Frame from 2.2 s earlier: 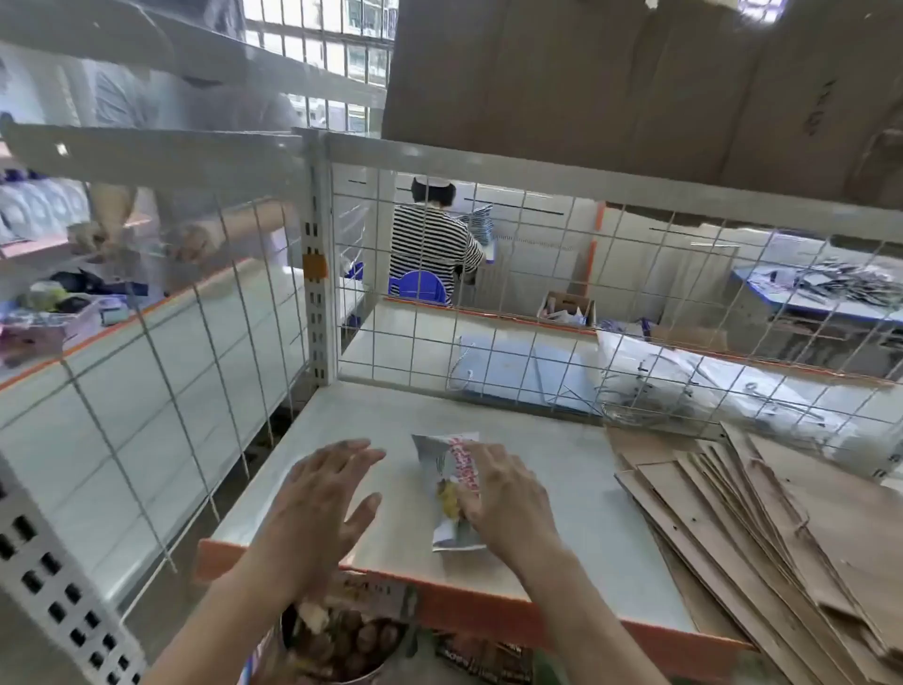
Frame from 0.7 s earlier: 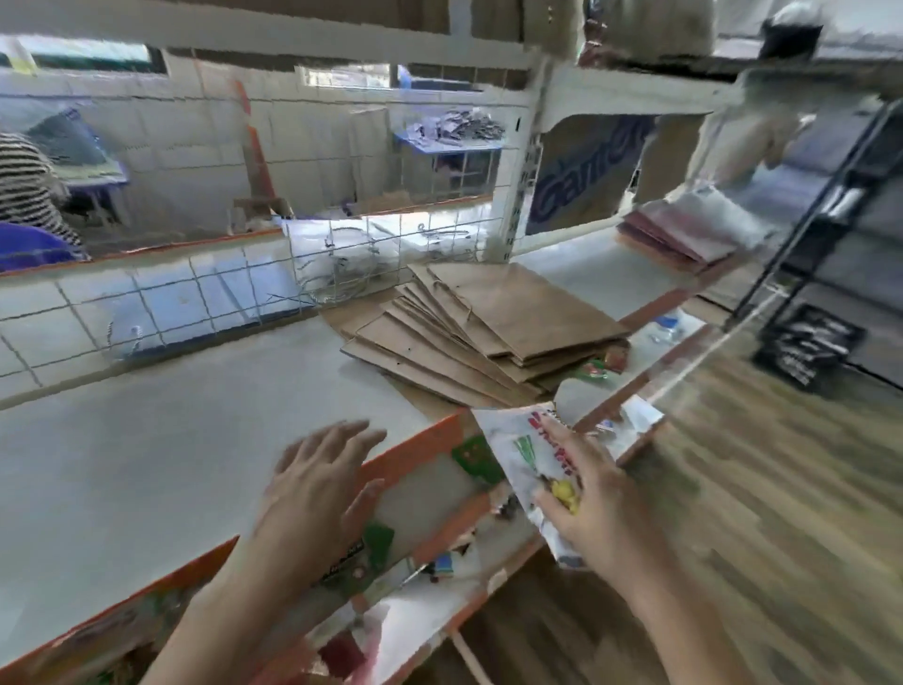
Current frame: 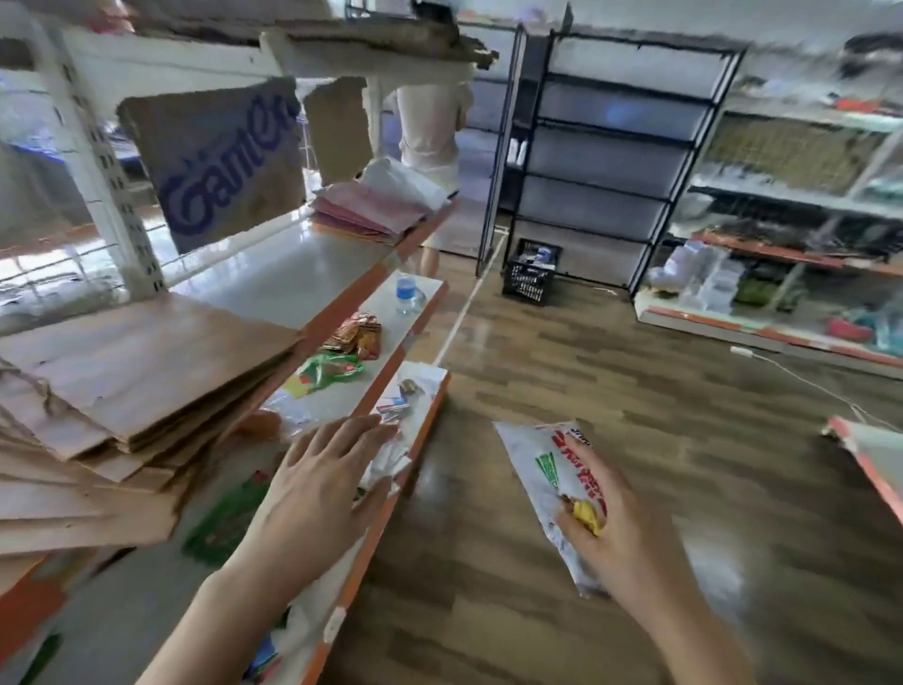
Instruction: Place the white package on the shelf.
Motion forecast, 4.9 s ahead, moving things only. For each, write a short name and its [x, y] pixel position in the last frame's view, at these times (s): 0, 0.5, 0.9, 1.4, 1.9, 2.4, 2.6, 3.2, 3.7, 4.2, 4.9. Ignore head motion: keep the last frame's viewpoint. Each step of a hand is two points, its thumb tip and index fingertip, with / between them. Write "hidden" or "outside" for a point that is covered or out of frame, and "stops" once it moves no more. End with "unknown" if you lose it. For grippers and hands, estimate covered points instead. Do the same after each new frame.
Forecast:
large white chip bag: [562, 494] [701, 502] [798, 490] outside outside outside outside outside outside outside outside
left hand: [388, 473]/[394, 432] [511, 393]/[524, 369] [618, 362]/[630, 350] [764, 324]/[771, 319] [879, 305]/[888, 303] outside outside outside outside outside outside
right hand: [553, 507]/[561, 431] [685, 494]/[721, 444] [776, 463]/[832, 438] outside outside outside outside outside outside outside outside

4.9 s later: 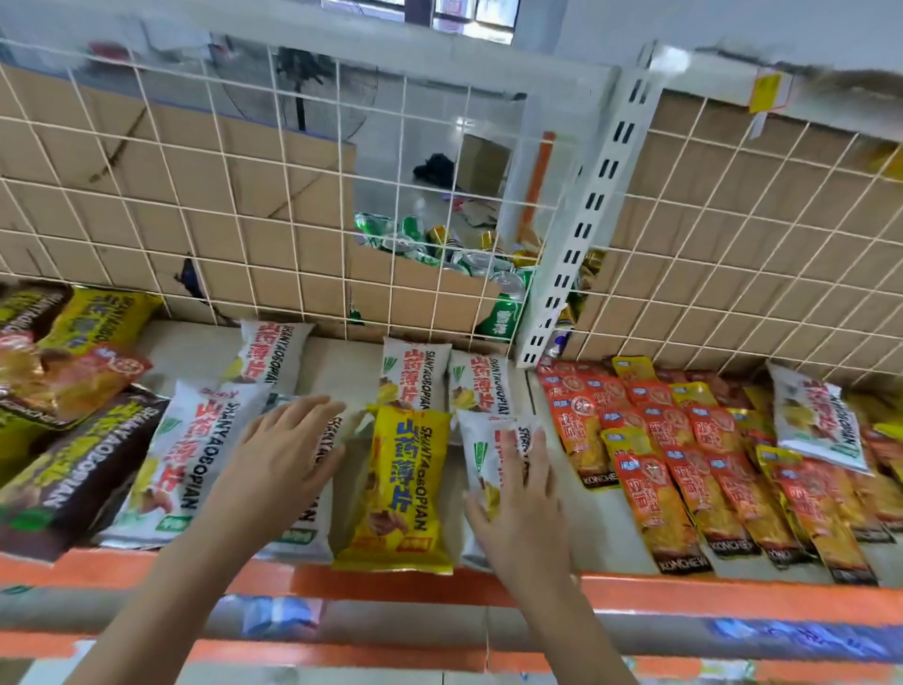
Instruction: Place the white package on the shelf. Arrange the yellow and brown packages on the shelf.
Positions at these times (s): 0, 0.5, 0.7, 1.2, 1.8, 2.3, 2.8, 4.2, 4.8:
large white chip bag: [498, 483] [496, 479] [497, 484] [515, 469] stops
yellow chip bag: [402, 489] [402, 489] [402, 489] [392, 485] [400, 483] [380, 418] [244, 389] [191, 343] [181, 344]
left hand: [345, 445]/[339, 415] [312, 453]/[314, 425] [299, 454]/[299, 421] [258, 466]/[264, 434] [206, 485]/[216, 448] [86, 509]/[93, 469] [16, 433]/[34, 400] [172, 312]/[181, 323] [144, 317]/[143, 290]
right hand: [462, 493]/[501, 437] [468, 466]/[503, 412] [478, 453]/[489, 413] [361, 468]/[415, 396] [375, 473]/[419, 400] [350, 415]/[391, 335] [207, 383]/[255, 306] [186, 354]/[198, 308] [169, 361]/[170, 313]

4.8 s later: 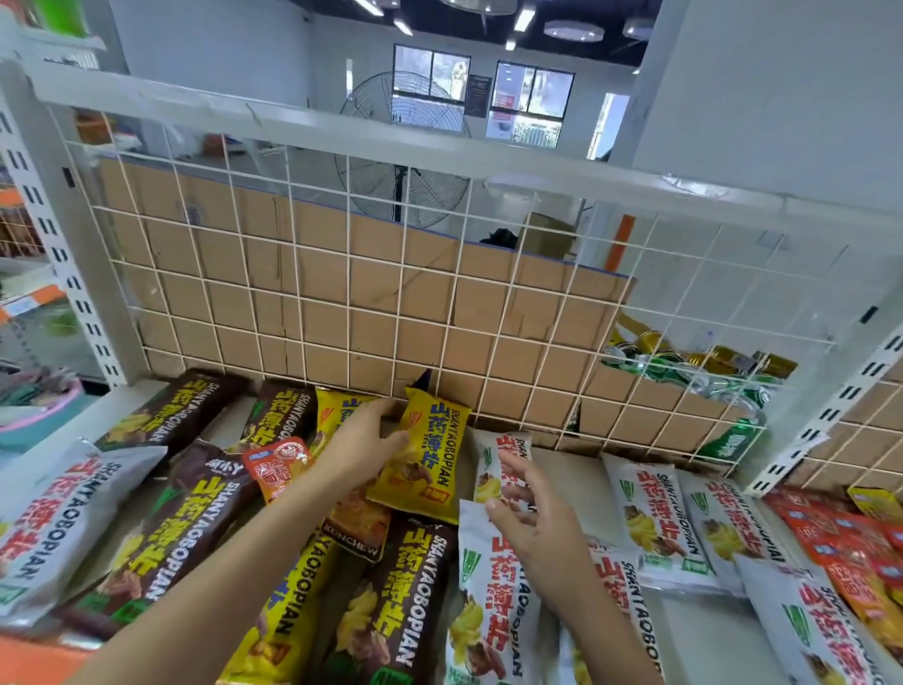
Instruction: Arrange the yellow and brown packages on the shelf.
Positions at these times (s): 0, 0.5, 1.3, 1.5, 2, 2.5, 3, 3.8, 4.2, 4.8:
brown chip bag: [395, 605] [395, 605] [395, 605] [377, 617] [388, 616] [375, 627] [418, 594] [88, 668] outside outside
left hand: [407, 430]/[395, 399] [386, 516]/[372, 444] [282, 476]/[299, 462] [283, 490]/[292, 476] [294, 491]/[305, 473] [285, 503]/[296, 480] [283, 526]/[293, 496] [168, 576]/[196, 502] outside outside
right hand: [484, 497]/[492, 448] [436, 517]/[443, 463] [374, 558]/[392, 500] [351, 575]/[392, 503] [349, 593]/[403, 502] [346, 596]/[393, 513] [398, 564]/[432, 470] [161, 585]/[157, 511] [73, 507]/[76, 455] outside/[107, 445]

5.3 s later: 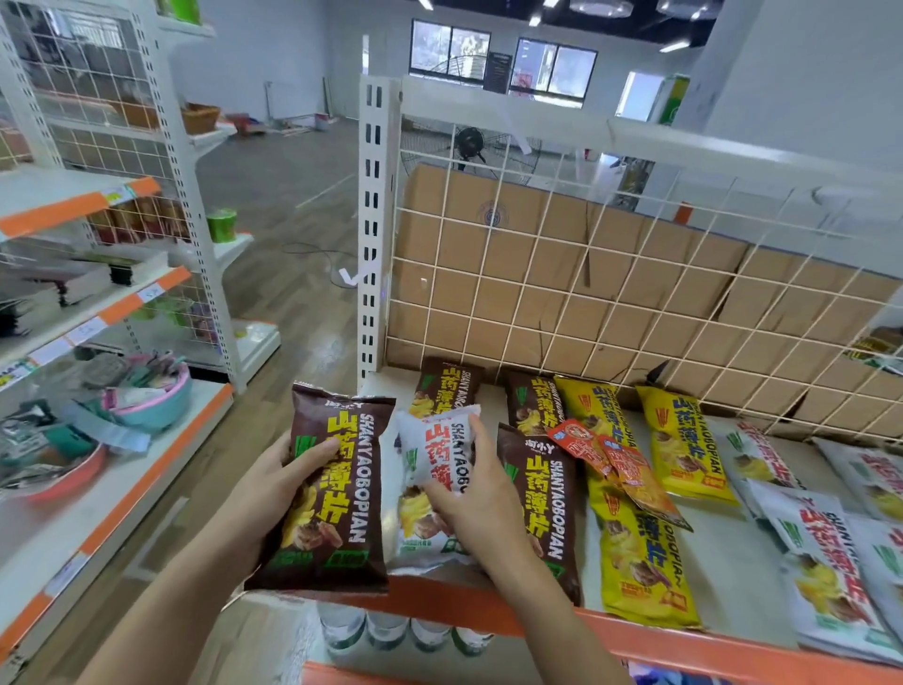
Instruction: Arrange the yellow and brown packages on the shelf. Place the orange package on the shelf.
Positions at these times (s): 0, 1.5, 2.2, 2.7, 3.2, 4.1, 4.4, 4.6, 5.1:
brown chip bag: [330, 490] [445, 494] [452, 489] stops
large white chip bag: [435, 489] [715, 553] outside outside outside outside outside stops
left hand: [345, 445]/[347, 437] [500, 463]/[497, 408] [773, 552]/[749, 495] [801, 490]/[789, 439] [815, 486]/[795, 435] [827, 571]/[804, 509] [794, 556]/[767, 502] [778, 536]/[713, 487] [632, 477]/[574, 456]
right hand: [411, 468]/[463, 407] [695, 535]/[757, 470] outside outside outside outside outside outside [703, 483]/[686, 435]

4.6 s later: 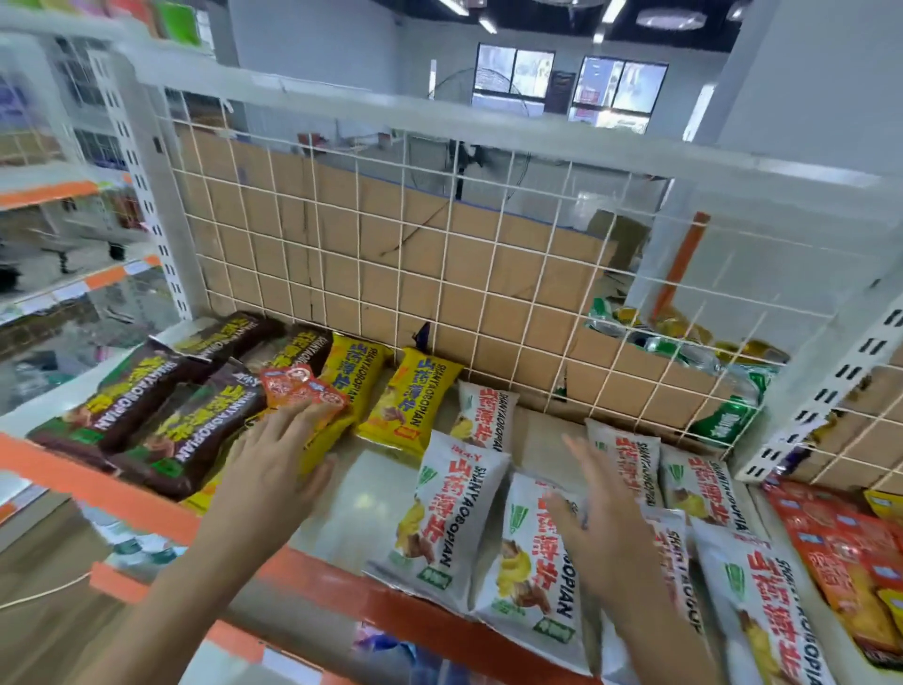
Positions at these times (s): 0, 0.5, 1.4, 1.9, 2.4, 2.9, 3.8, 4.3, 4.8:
orange Konchew packet: [286, 384] [286, 384] [291, 377] [274, 385] [282, 418] [474, 544] outside outside outside
orange Konchew packet: [319, 400] [319, 400] [307, 425] [313, 426] [412, 468] [654, 668] outside outside outside
left hand: [337, 455]/[327, 415] [256, 396]/[263, 387] [293, 370]/[296, 345] [268, 352]/[274, 347] [288, 364]/[294, 360] [491, 454]/[495, 451] outside outside outside
right hand: [542, 479]/[556, 425] [343, 417]/[359, 376] [297, 412]/[348, 371] [333, 403]/[345, 391] [449, 439]/[453, 424] [705, 615]/[709, 604] outside outside outside

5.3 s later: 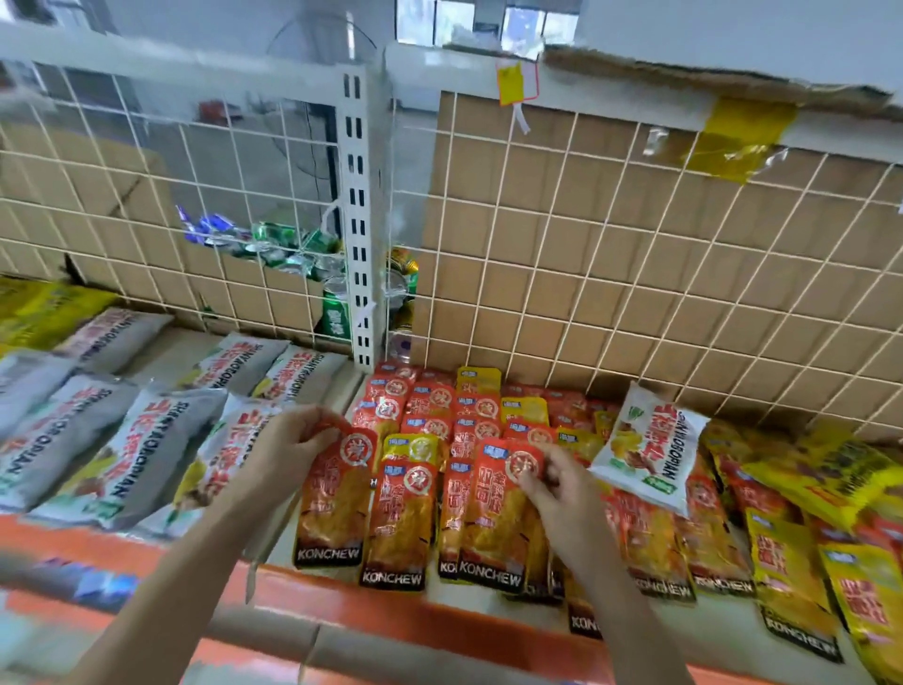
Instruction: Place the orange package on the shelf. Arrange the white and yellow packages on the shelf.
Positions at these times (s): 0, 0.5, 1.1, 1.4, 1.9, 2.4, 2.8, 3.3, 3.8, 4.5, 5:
orange Konchew packet: [336, 497] [346, 477] [349, 494] [349, 494] [349, 494] [349, 494] [349, 494] [349, 494] [349, 494] [349, 494] hidden
orange Konchew packet: [501, 513] [473, 535] [477, 520] stops
small white chip bag: [650, 446] [650, 446] [650, 446] [650, 446] [650, 446] [650, 446] [660, 452] [662, 454] [661, 455] [598, 430] [325, 470]
small yellow chip bag: [827, 476] [827, 476] [827, 476] [827, 476] [827, 476] [827, 476] [823, 477] [800, 473] [802, 458] [794, 451] [603, 432]
left hand: [332, 432]/[350, 432] [354, 417]/[366, 413] [390, 425]/[392, 405] [435, 426]/[445, 395] [502, 435]/[507, 409] [632, 449]/[631, 413] [673, 466]/[641, 399] [673, 474]/[630, 398] [668, 469]/[635, 422] [613, 453]/[590, 419] [347, 489]/[310, 480]
right hand: [516, 470]/[514, 441] [480, 479]/[485, 449] [515, 463]/[521, 427] [619, 511]/[633, 487] [825, 627]/[853, 599] outside [862, 459]/outside [824, 466]/[894, 463] [818, 450]/[855, 438] [847, 438]/[786, 422] [621, 412]/[618, 398]

